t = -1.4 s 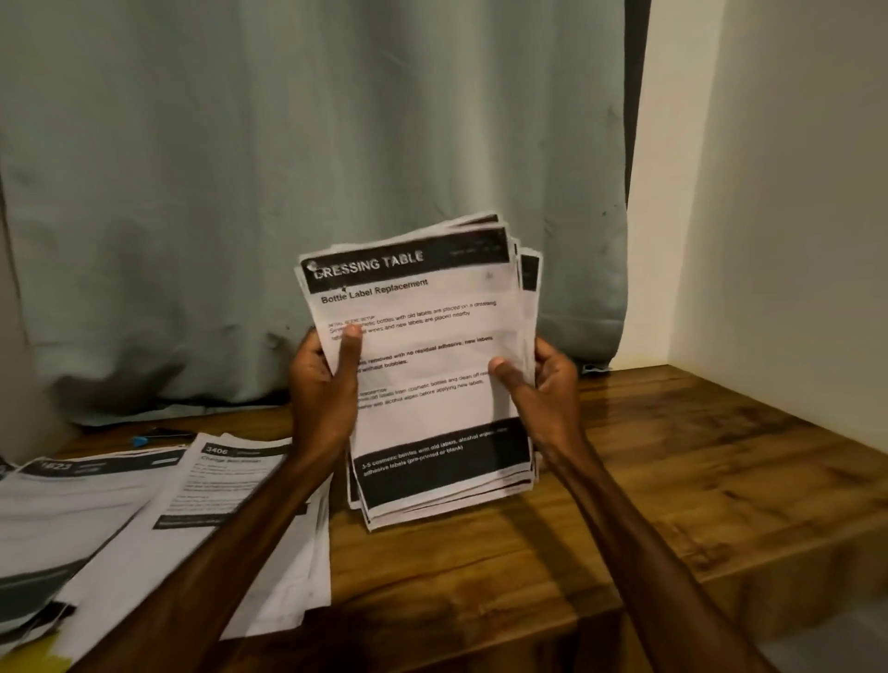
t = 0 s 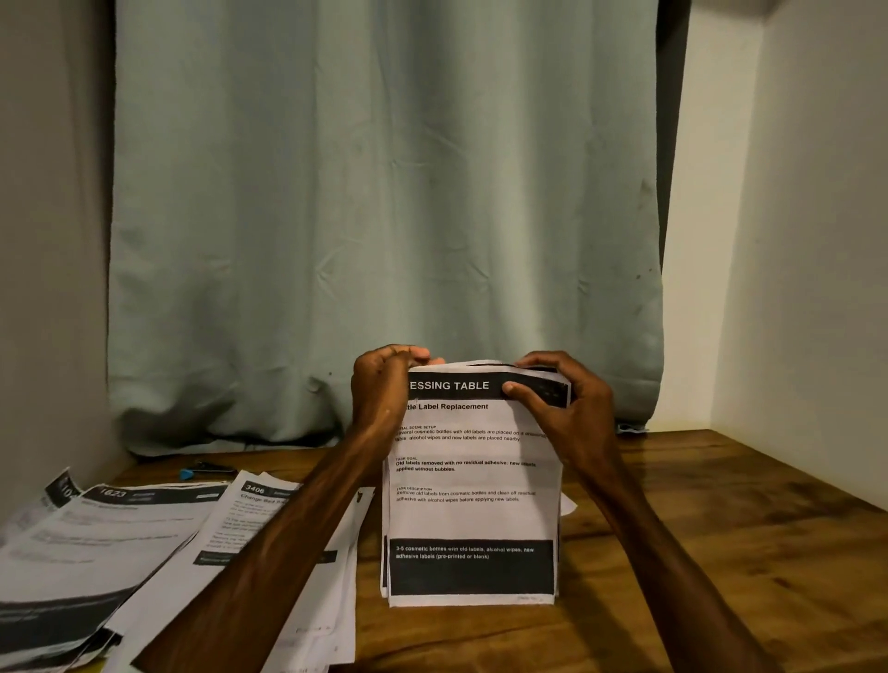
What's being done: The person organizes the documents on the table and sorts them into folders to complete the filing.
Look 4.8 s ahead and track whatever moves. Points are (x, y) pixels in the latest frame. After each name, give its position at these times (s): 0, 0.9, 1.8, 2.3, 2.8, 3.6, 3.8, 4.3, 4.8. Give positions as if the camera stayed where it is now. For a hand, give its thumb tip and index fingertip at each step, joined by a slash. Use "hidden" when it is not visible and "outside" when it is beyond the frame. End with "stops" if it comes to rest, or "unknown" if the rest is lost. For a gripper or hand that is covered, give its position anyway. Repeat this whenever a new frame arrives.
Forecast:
paper stack headed Dressing Table, Bottle Label Replacement: (475, 483) (478, 482) (479, 486) (488, 472) (502, 470) (672, 543) (663, 545) (651, 546) (668, 550)
left hand: (411, 357)/(426, 357) (445, 348)/(426, 337) (441, 449)/(442, 443) (448, 464)/(447, 461) (456, 477)/(455, 476) (587, 521)/(569, 508) (564, 527)/(544, 482) (539, 529)/(526, 508) (543, 528)/(523, 500)
right hand: (512, 386)/(526, 361) (523, 377)/(528, 354) (523, 487)/(531, 477) (528, 487)/(542, 476) (537, 493)/(540, 479) (763, 578)/(783, 580) (759, 585)/(777, 581) (706, 583)/(753, 545) (617, 545)/(615, 513)

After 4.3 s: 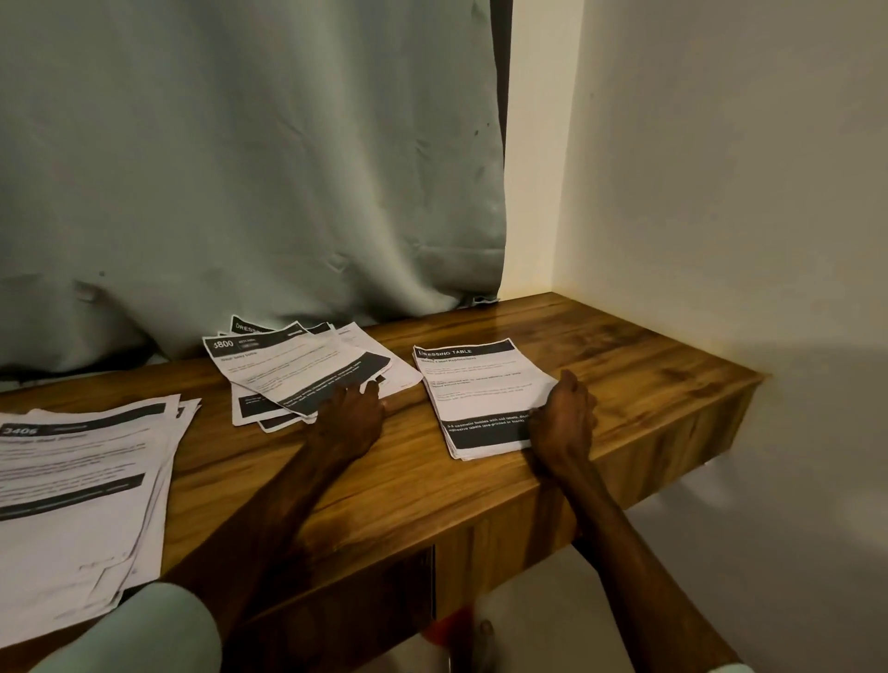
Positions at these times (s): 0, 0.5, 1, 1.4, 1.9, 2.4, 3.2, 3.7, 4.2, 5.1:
paper stack headed 3800 Kitchen: (302, 372) (302, 372) (298, 371) (299, 370) (294, 377) (296, 386) (283, 329) (257, 290) (275, 298) (294, 307)
left hand: (383, 403)/(373, 387) (385, 401)/(367, 380) (295, 390)/(247, 383) (294, 387)/(247, 376) (274, 377)/(261, 366) (269, 387)/(253, 373) (264, 359)/(249, 358) (235, 301)/(224, 296) (242, 290)/(233, 288) (255, 257)/(242, 253)
right hand: (524, 416)/(561, 378) (452, 402)/(451, 374) (337, 352)/(366, 346) (329, 365)/(369, 354) (334, 375)/(363, 362) (338, 375)/(368, 359) (341, 325)/(347, 311) (314, 299)/(334, 287) (334, 272)/(342, 266) (337, 264)/(350, 256)

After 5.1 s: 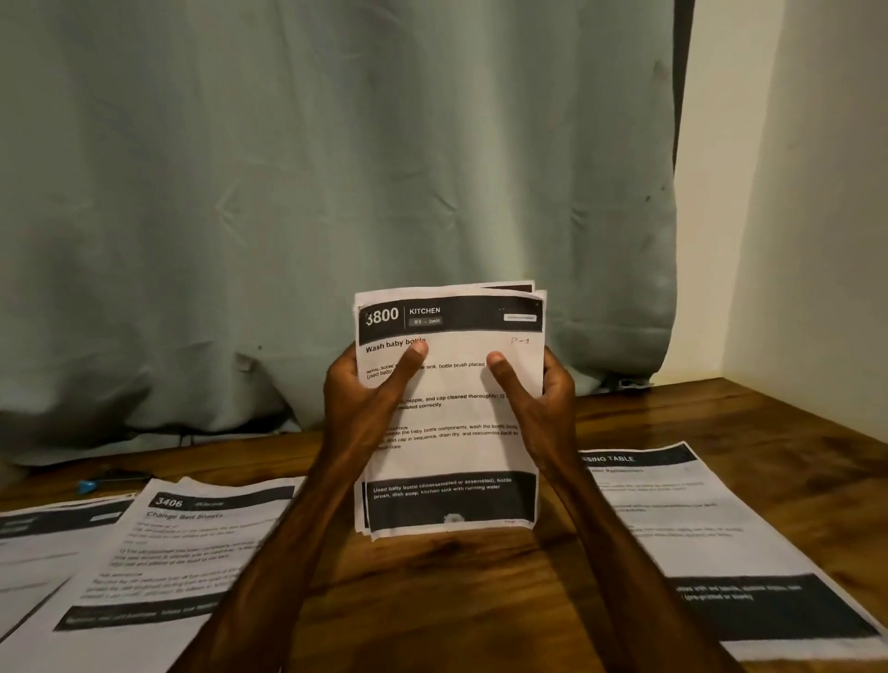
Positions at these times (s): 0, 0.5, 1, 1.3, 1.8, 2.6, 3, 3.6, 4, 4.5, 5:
paper stack headed 3800 Kitchen: (450, 411) (449, 405) (443, 411) (440, 517) (452, 578) (453, 584) (460, 593) (458, 605) (464, 608) (462, 601) (455, 598)
left hand: (410, 347)/(395, 341) (404, 409)/(395, 411) (397, 416)/(394, 413) (369, 443)/(368, 433) (378, 491)/(374, 479) (379, 492)/(370, 479) (381, 495)/(339, 434) (394, 502)/(399, 511) (387, 501)/(378, 495) (387, 502)/(391, 496) (385, 511)/(397, 472)
right hand: (498, 358)/(510, 346) (479, 393)/(499, 379) (474, 391)/(482, 385) (468, 472)/(459, 457) (472, 463)/(481, 453) (473, 467)/(488, 458) (472, 463)/(482, 465) (427, 478)/(421, 483) (474, 491)/(491, 503) (472, 494)/(487, 489) (477, 474)/(487, 473)

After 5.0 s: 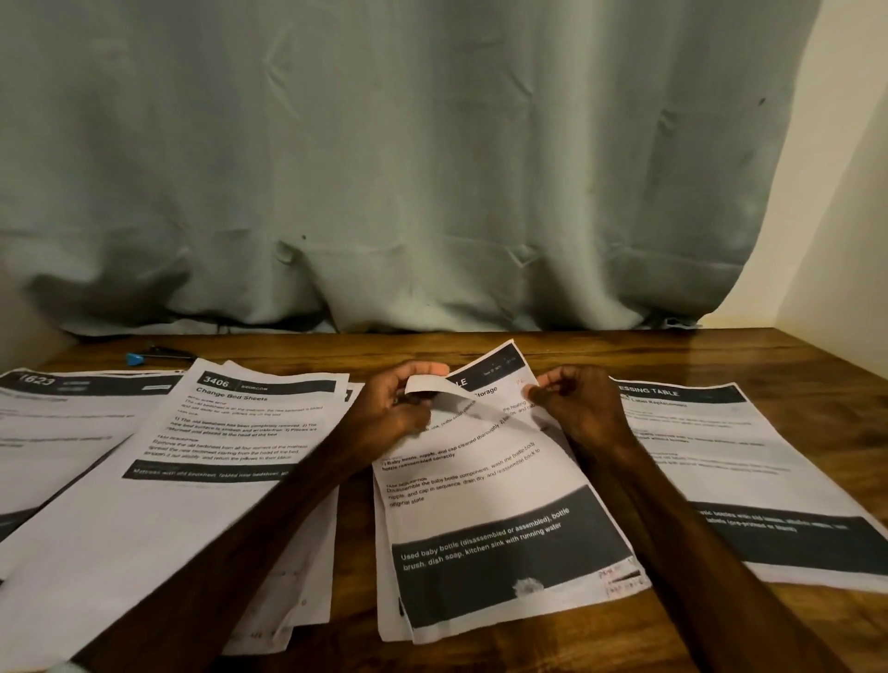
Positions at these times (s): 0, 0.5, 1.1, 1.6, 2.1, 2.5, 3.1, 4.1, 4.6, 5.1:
paper stack headed 3800 Kitchen: (493, 497) (482, 495) (470, 500) (479, 510) (485, 515) (484, 518) (485, 519) (490, 500) (495, 501) (497, 514)
mostly blank white sheet with faint print: hidden hidden hidden hidden hidden (494, 404) (494, 406) (534, 402) (536, 391) (578, 358)
sheet headed Dressing Table, Cleaning and Storage: (511, 409) (521, 407) (518, 410) (497, 410) hidden hidden hidden (485, 405) (491, 406) (529, 434)
left hand: (432, 410)/(444, 376) (422, 370)/(420, 359) (404, 368)/(408, 371) (428, 401)/(434, 387) (434, 412)/(444, 398) (429, 410)/(441, 396) (430, 410)/(445, 399) (424, 378)/(418, 352) (424, 401)/(425, 390) (432, 404)/(431, 395)
right hand: (522, 388)/(532, 388) (518, 406)/(524, 398) (518, 407)/(520, 398) (503, 397)/(503, 388) (469, 413)/(470, 411) (553, 394)/(553, 398) (510, 429)/(530, 419) (526, 403)/(529, 403) (526, 401)/(528, 403) (599, 271)/(600, 273)

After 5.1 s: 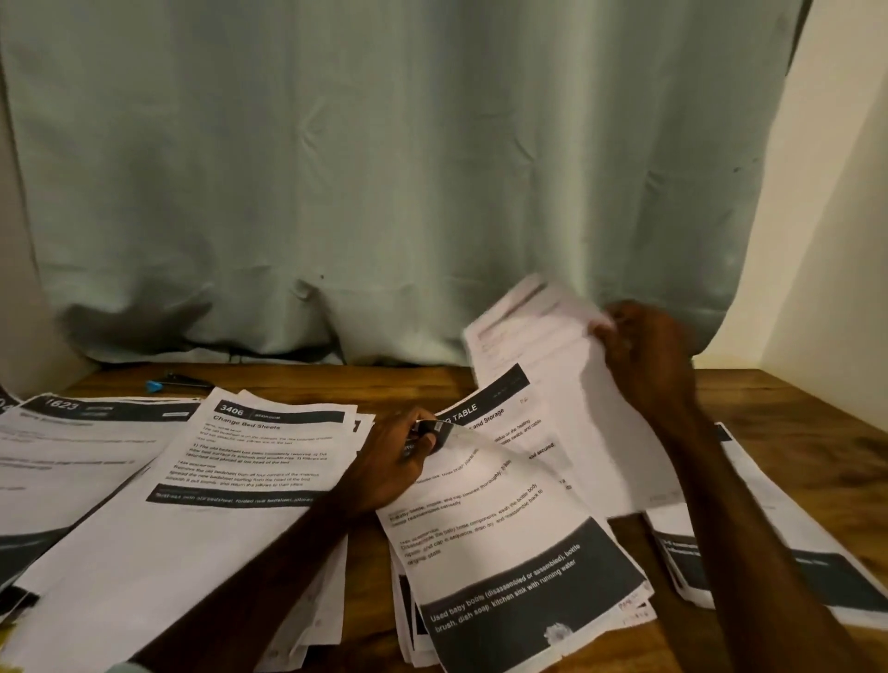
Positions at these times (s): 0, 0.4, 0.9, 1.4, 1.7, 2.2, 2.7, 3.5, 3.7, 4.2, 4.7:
paper stack headed 3800 Kitchen: (499, 544) (500, 546) (480, 512) (455, 538) (465, 551) (455, 563) (442, 570) (454, 571) (467, 567) (480, 566) (471, 563)
mostly blank white sheet with faint print: (576, 395) (569, 314) (493, 385) (564, 540) (577, 563) (580, 581) (576, 593) (585, 591) (593, 586) (616, 613) (609, 622)
sheet headed Living Room: hidden hidden hidden hidden hidden hidden (515, 446) (554, 475) (545, 424) (577, 367) (627, 273)
sheet headed Dressing Table, Cleaning and Storage: (520, 437) (520, 437) (551, 467) (568, 484) (570, 486) (562, 490) (547, 491) (535, 476) (540, 465) (550, 453) (580, 506)
left hand: (439, 436)/(438, 427) (439, 430)/(448, 419) (433, 377)/(431, 364) (434, 414)/(433, 394) (456, 430)/(461, 416) (459, 441)/(468, 427) (456, 459)/(473, 444) (456, 447)/(463, 431) (450, 441)/(459, 432) (445, 434)/(452, 417) (455, 442)/(449, 427)
right hand: (594, 317)/(596, 318) (671, 274)/(671, 271) (501, 394)/(498, 394) (536, 441)/(555, 462) (530, 457)/(551, 460) (496, 457)/(497, 450) (515, 463)/(540, 466) (535, 447)/(538, 459) (556, 422)/(561, 424) (590, 380)/(595, 374) (671, 288)/(688, 275)

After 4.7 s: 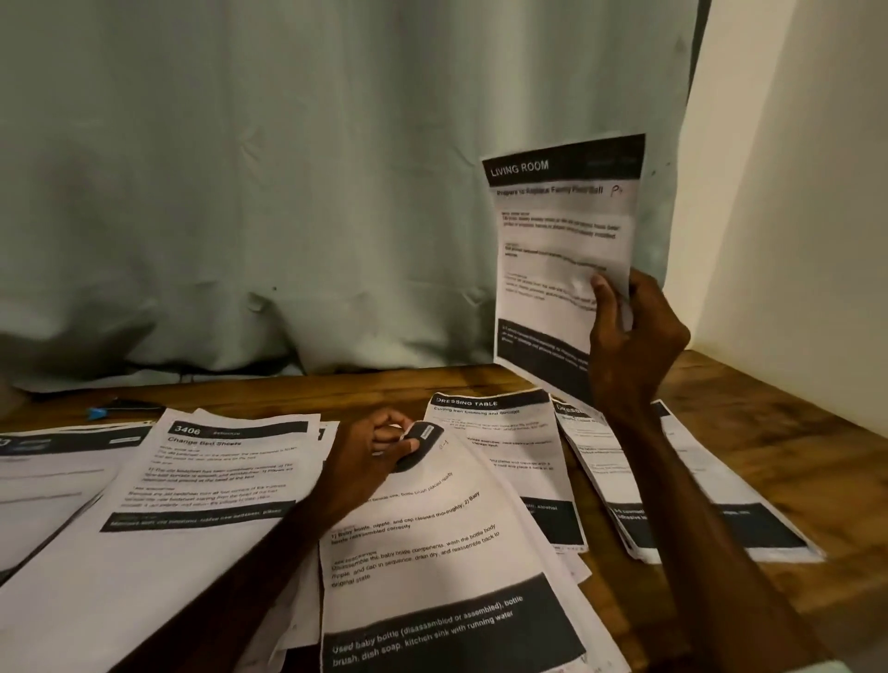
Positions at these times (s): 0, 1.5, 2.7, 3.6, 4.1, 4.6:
paper stack headed 3800 Kitchen: (441, 555) (444, 571) (447, 551) (452, 581) (454, 572) (454, 574)
sheet headed Living Room: (562, 271) (468, 447) hidden hidden hidden hidden
left hand: (418, 442)/(411, 428) (413, 455)/(408, 449) (413, 419)/(414, 410) (434, 437)/(441, 429) (424, 433)/(426, 412) (424, 435)/(429, 427)
right hand: (599, 283)/(613, 270) (480, 465)/(480, 432) (506, 430)/(492, 444) (469, 445)/(473, 437) (517, 464)/(555, 447) (523, 438)/(525, 428)

